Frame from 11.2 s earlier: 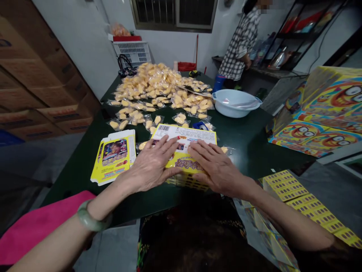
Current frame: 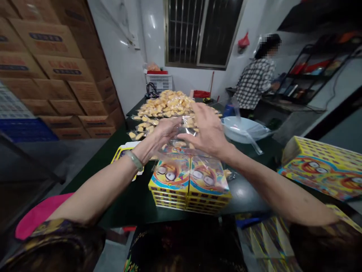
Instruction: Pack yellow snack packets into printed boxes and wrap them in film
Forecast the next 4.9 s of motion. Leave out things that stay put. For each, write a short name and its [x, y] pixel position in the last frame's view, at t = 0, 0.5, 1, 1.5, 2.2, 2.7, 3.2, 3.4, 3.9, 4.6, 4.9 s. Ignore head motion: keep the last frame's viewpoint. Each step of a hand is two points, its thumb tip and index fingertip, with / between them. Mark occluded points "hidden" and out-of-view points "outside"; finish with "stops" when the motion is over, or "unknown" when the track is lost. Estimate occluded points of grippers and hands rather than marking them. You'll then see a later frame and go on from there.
blue tape dispenser: hidden [227, 152] [227, 152] [217, 154] [247, 153] [247, 153] [241, 160] stops
single clear film bag: [189, 140] hidden hidden hidden hidden [246, 125] [250, 161] [231, 177] [189, 192] [179, 167] [186, 163]
bundle of clear film bags: [238, 132] [258, 160] [262, 174] [264, 175] [265, 185] stops
right hand: [183, 132]/[189, 112] [276, 134]/[275, 132] [246, 164]/[249, 153] [255, 179]/[253, 171] [247, 177]/[252, 169] [262, 178]/[264, 173] [278, 126]/[300, 85] [250, 134]/[240, 114] [222, 158]/[228, 163] [223, 152]/[230, 159] [217, 152]/[222, 158]

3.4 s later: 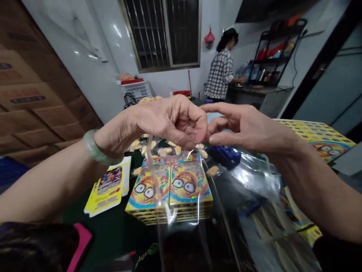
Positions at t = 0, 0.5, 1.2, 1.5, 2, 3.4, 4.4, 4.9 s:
single clear film bag: [189, 196] [161, 216] [153, 186] [163, 178] [169, 192] [160, 204] [165, 207] [158, 211]
left hand: [199, 152]/[202, 137] [125, 181]/[122, 178] [128, 150]/[124, 150] [144, 165]/[136, 145] [167, 170]/[159, 181] [143, 197]/[142, 198] [141, 203]/[144, 212] [119, 207]/[123, 206]
right hand: [203, 142]/[196, 119] [188, 170]/[199, 171] [196, 158]/[205, 162] [190, 159]/[197, 164] [207, 191]/[211, 167] [138, 199]/[135, 204] [146, 191]/[146, 199] unknown

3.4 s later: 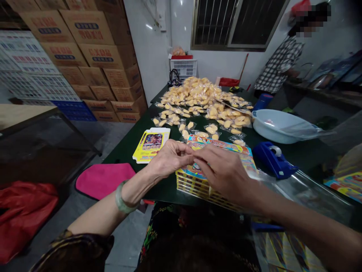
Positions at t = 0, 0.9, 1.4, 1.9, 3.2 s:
single clear film bag: [218, 174] [221, 178] [216, 178] [232, 184] outside
left hand: [204, 161]/[196, 162] [201, 165]/[198, 174] [183, 160]/[180, 161] [208, 157]/[204, 164] [285, 204]/[305, 197]
right hand: [199, 160]/[192, 164] [202, 158]/[202, 164] unknown

